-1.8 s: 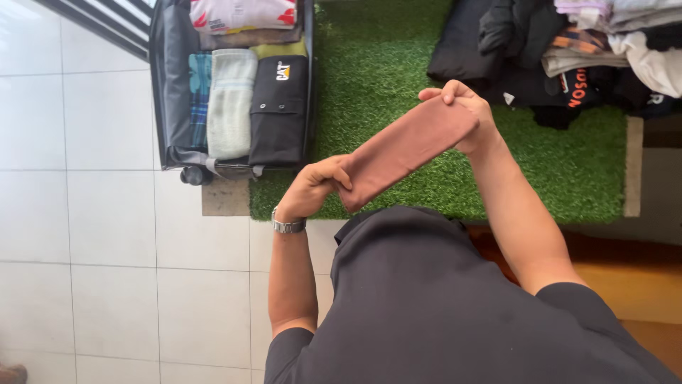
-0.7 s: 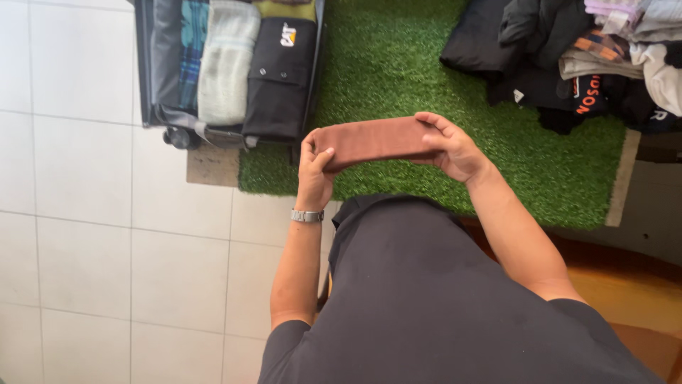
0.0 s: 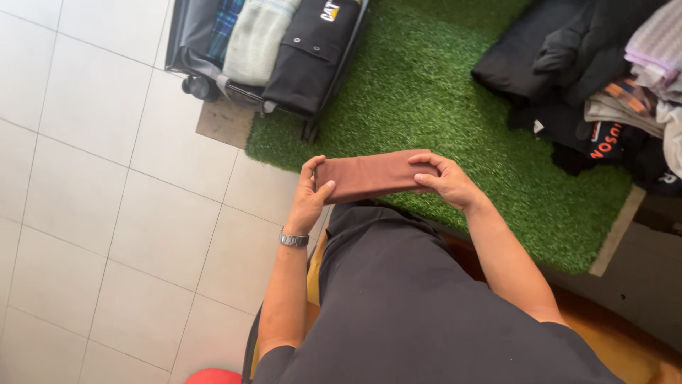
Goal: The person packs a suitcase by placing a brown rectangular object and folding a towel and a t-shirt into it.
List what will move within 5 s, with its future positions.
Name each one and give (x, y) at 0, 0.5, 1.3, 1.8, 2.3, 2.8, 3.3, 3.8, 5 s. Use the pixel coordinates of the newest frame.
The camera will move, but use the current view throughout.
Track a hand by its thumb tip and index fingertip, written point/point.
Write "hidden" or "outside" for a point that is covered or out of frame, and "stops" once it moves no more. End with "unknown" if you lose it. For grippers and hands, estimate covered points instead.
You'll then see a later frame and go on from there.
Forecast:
brown folded cloth: (376, 176) (312, 95) (226, 0) (235, 1) outside (234, 3) (231, 1) (225, 6) (257, 32)
left hand: (332, 184)/(324, 158) (273, 134)/(268, 118) (232, 72)/(233, 50) (240, 74)/(244, 44) (224, 54)/(231, 28) (253, 63)/(256, 52) (251, 63)/(251, 63) (269, 74)/(260, 43) (383, 211)/(387, 190)
right hand: (416, 178)/(411, 164) (369, 83)/(370, 69) outside outside outside (266, 30)/(255, 11) (259, 18)/outside (329, 96)/(332, 77) (478, 238)/(474, 223)

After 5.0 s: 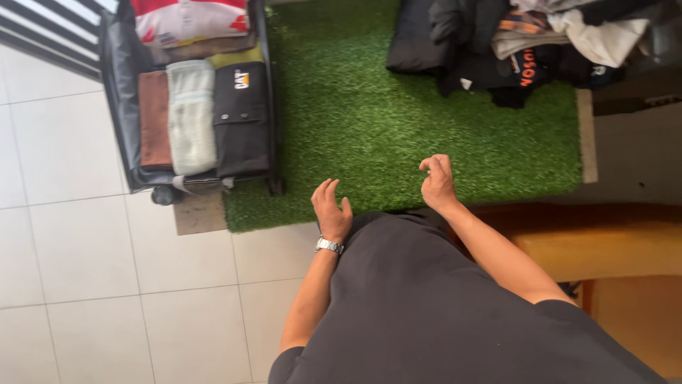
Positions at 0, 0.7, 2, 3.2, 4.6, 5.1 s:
lilac zigzag-patterned towel: hidden (525, 2) outside (429, 123) (426, 82) (440, 77)
left hand: (344, 200)/(336, 181) (352, 179)/(347, 163) (414, 175)/(400, 163) (273, 158)/(289, 149) (194, 125)/(196, 120) (250, 161)/(243, 151)
right hand: (433, 177)/(422, 166) (461, 166)/(458, 154) outside (566, 89)/(563, 84) (681, 31)/(670, 21) (588, 113)/(630, 86)

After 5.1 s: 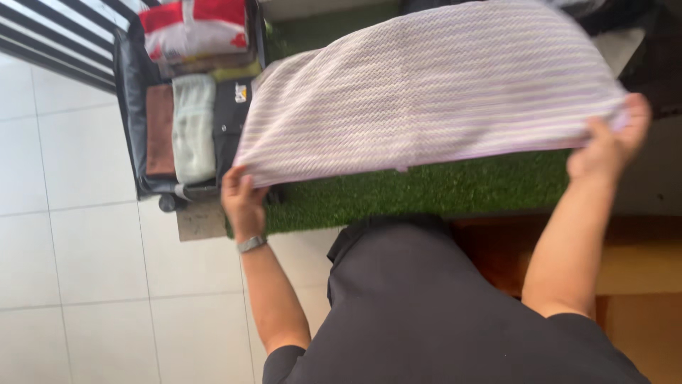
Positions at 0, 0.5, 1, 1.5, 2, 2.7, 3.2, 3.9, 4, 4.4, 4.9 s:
lilac zigzag-patterned towel: (426, 94) (423, 141) (421, 161) (425, 166) (419, 168) (420, 172) (421, 175) (419, 182) (419, 181) (419, 169) (419, 164)
left hand: (248, 178)/(242, 168) (291, 213)/(284, 203) (295, 225)/(291, 213) (312, 216)/(306, 205) (309, 167)/(291, 153) (318, 242)/(306, 236) (292, 245)/(294, 241) (288, 251)/(284, 250) (285, 248)/(275, 244) (289, 199)/(281, 190) (297, 176)/(276, 165)
right hand: (589, 122)/(633, 94) (545, 171)/(560, 166) (562, 199)/(564, 195) (566, 202)/(568, 199) (556, 210)/(557, 208) (542, 213)/(539, 211) (562, 218)/(559, 217) (566, 236)/(565, 232) (569, 228)/(578, 224) (570, 178)/(571, 169) (546, 133)/(548, 135)

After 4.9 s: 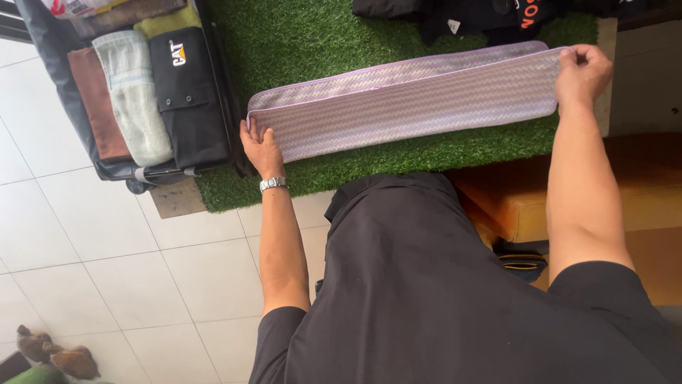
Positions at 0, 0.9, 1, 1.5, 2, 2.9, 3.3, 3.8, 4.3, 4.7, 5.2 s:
lilac zigzag-patterned towel: (407, 105) (393, 105) (391, 108) (388, 113) (389, 110) (404, 105) (409, 114) (408, 114) (432, 121) (485, 103) (482, 105)
left hand: (269, 131)/(243, 119) (335, 117)/(330, 98) (372, 128)/(376, 105) (309, 134)/(292, 112) (280, 144)/(258, 127) (259, 164)/(261, 163) (270, 171)/(270, 169) (269, 167)/(268, 159) (319, 155)/(316, 116) (446, 135)/(447, 93) (522, 135)/(520, 109)
right hand: (566, 53)/(568, 55) (454, 83)/(450, 81) (410, 104)/(406, 106) (458, 101)/(468, 74) (486, 104)/(505, 79) (564, 106)/(559, 106) (567, 120)/(557, 124) (396, 171)/(399, 136) (419, 158)/(417, 129) (472, 82)/(439, 94) (512, 83)/(496, 77)

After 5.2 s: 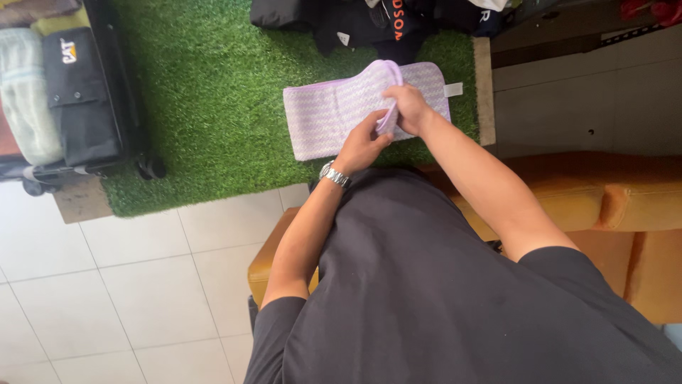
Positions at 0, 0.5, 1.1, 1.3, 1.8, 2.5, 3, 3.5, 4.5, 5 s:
lilac zigzag-patterned towel: (360, 110) (361, 106) (376, 113) (374, 115) (369, 117) (371, 121) (363, 120) (282, 136) (251, 129) (257, 135)
left hand: (391, 136)/(390, 113) (392, 172)/(401, 156) (321, 150)/(313, 140) (321, 146)/(315, 136) (305, 116)/(305, 108) (309, 137)/(294, 127) (297, 127)/(301, 124) (218, 148)/(221, 141) (230, 172)/(207, 137) (208, 157)/(202, 147)
right hand: (386, 90)/(377, 86) (417, 84)/(393, 78) (435, 101)/(432, 93) (434, 102)/(444, 80) (406, 126)/(413, 98) (434, 111)/(446, 105) (425, 114)/(437, 107) (341, 128)/(347, 115) (275, 143)/(292, 108) (253, 158)/(248, 142)

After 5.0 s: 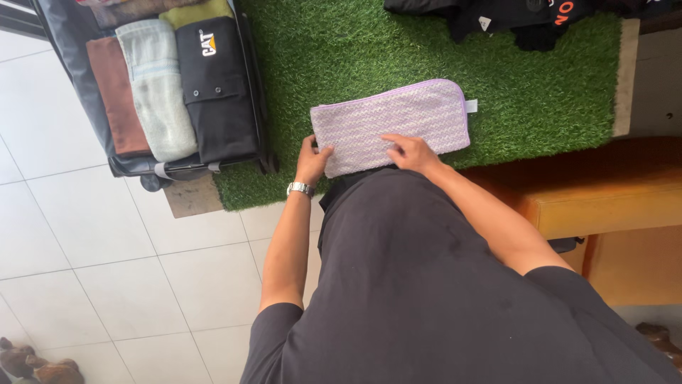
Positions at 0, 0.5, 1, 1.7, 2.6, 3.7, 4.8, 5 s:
lilac zigzag-patterned towel: (391, 126) (398, 122) (427, 114) (434, 121) (434, 113) (458, 127) (406, 116) (386, 126)
left hand: (331, 149)/(318, 137) (347, 138)/(342, 125) (431, 127)/(418, 108) (470, 139)/(459, 119) (417, 153)/(405, 148) (445, 150)/(436, 134) (431, 147)/(378, 111) (407, 154)/(360, 109)
right hand: (389, 151)/(384, 133) (397, 172)/(390, 148) (408, 177)/(405, 166) (484, 158)/(477, 140) (462, 96)/(465, 76) (477, 120)/(464, 112) (436, 106)/(395, 113) (427, 124)/(382, 131)

